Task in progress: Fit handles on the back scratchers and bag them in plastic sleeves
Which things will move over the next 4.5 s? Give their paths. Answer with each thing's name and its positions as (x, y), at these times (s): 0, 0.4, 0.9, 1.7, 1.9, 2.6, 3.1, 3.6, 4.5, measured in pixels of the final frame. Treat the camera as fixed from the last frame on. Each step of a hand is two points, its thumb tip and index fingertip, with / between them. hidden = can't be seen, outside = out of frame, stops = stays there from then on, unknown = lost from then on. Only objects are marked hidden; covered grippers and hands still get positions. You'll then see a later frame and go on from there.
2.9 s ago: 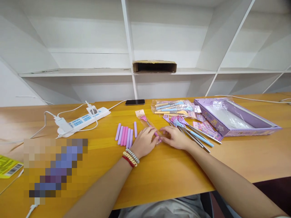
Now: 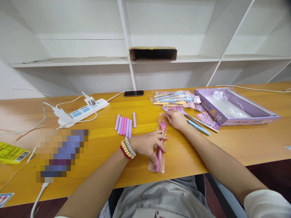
pink back scratcher in clear plastic sleeve: (160, 145) (157, 138) (145, 147) (144, 153) (144, 153) (143, 153) (143, 156) (143, 156) (147, 153)
left hand: (159, 167)/(166, 153) (153, 158)/(161, 148) (155, 122)/(156, 116) (158, 126)/(159, 122) (158, 125)/(159, 121) (157, 120)/(157, 121) (157, 121)/(156, 122) (155, 123)/(156, 122) (152, 121)/(155, 118)
right hand: (166, 115)/(164, 115) (168, 112)/(166, 110) (161, 118)/(161, 117) (159, 123)/(159, 118) (159, 124)/(159, 117) (160, 122)/(159, 117) (160, 122)/(159, 117) (159, 123)/(159, 117) (162, 123)/(158, 123)

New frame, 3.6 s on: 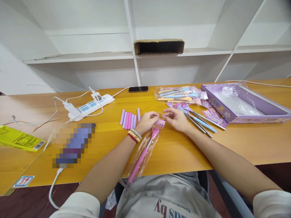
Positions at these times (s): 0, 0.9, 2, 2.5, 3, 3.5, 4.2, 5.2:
pink back scratcher in clear plastic sleeve: (146, 150) (151, 147) (155, 149) (159, 148) (161, 148) (165, 133) (172, 116) (175, 115)
left hand: (159, 118)/(160, 118) (156, 116)/(159, 113) (161, 119)/(160, 115) (157, 118)/(160, 111) (158, 119)/(160, 112) (155, 119)/(155, 116) (156, 124)/(159, 122) (158, 131)/(158, 132)
right hand: (164, 118)/(163, 113) (166, 118)/(162, 119) (163, 121)/(166, 125) (165, 120)/(168, 123) (164, 120)/(166, 124) (172, 110)/(172, 112) (187, 101)/(190, 102) (190, 101)/(192, 102)

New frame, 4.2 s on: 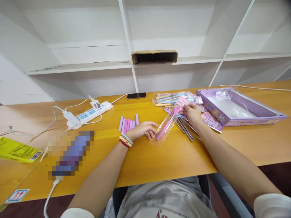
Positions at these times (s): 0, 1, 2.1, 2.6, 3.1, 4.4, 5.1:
pink back scratcher in clear plastic sleeve: (170, 121) (172, 120) (166, 108) (177, 91) (175, 94) stops
blue back scratcher: (196, 125) (196, 125) (196, 125) (196, 125) (196, 125) (190, 122) (189, 112)
left hand: (154, 130)/(158, 127) (156, 137)/(157, 138) (146, 109)/(142, 109) (162, 88)/(162, 89) (168, 96)/(166, 97) (144, 120)/(143, 122) (140, 117)/(140, 118)
right hand: (183, 106)/(186, 107) (186, 106)/(188, 107) (182, 108)/(186, 101) (193, 93)/(197, 88) (190, 94)/(189, 95) (182, 118)/(183, 118) (184, 109)/(182, 106)

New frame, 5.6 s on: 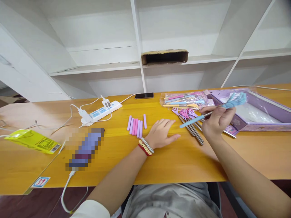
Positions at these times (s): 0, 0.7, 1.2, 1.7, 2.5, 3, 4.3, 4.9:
blue back scratcher: (211, 113) (183, 113) (184, 114) (187, 112) (185, 113) (182, 115) stops
bunch of pink and purple handle grips: (135, 127) (135, 127) (135, 127) (135, 127) (135, 123) (132, 122) (139, 117) (138, 118)
left hand: (180, 137)/(177, 122) (166, 125)/(166, 123) (171, 129)/(170, 126) (161, 129)/(150, 121) (152, 143)/(149, 123) (153, 126)/(146, 114) (148, 121)/(143, 113) (137, 118)/(137, 119)
right hand: (223, 107)/(219, 109) (185, 112)/(184, 114) (182, 115)/(181, 116) (186, 111)/(185, 114) (182, 115)/(182, 116) (179, 118)/(180, 119) (178, 119)/(179, 120) (180, 115)/(182, 121)

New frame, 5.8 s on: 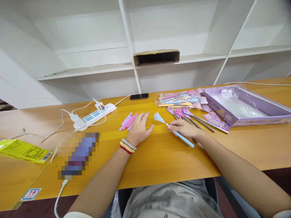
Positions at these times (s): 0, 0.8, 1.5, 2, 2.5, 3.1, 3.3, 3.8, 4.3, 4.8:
blue back scratcher: (173, 129) (169, 121) (173, 120) (161, 118) (158, 117) (165, 115) (175, 116) (186, 105) (217, 113) (218, 118)
left hand: (152, 125)/(150, 113) (165, 135)/(163, 128) (161, 132)/(161, 132) (148, 118)/(146, 115) (139, 112)/(141, 113) (144, 116)/(144, 116) (163, 132)/(161, 129) (162, 130)/(162, 128) (160, 132)/(161, 130) (160, 133)/(161, 130)
right hand: (168, 127)/(170, 132) (171, 125)/(168, 125) (173, 118)/(172, 116) (175, 114)/(176, 116) (175, 118)/(174, 116) (180, 119)/(174, 112) (179, 115)/(176, 112) (183, 108)/(179, 107) (214, 116)/(217, 114) (199, 119)/(199, 118)

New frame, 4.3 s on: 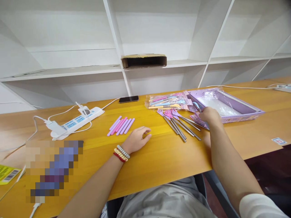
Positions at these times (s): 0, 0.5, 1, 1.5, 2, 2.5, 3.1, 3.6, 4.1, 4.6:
purple-claw back scratcher with metal shaft: (191, 121) (191, 121) (186, 119) (170, 112) (156, 121) (153, 121) (153, 118) (156, 117) stops
lilac handle grip: (130, 126) (130, 126) (130, 126) (130, 126) (130, 126) (130, 126) (132, 125) (141, 126) stops
left hand: (150, 135)/(151, 133) (150, 136)/(151, 133) (150, 136)/(152, 133) (151, 135)/(152, 133) (150, 135)/(149, 137) (148, 132)/(148, 127) (133, 127)/(131, 128) (140, 128)/(140, 128) (140, 128)/(140, 127) (141, 127)/(141, 125)
right hand: (199, 116)/(202, 115) (186, 120)/(186, 119) (182, 117)/(185, 121) (175, 112)/(176, 110) (169, 116)/(166, 118) (165, 122)/(161, 124) (168, 118)/(165, 117) (172, 110)/(166, 116) (174, 109)/(168, 114) (172, 112)/(167, 115)

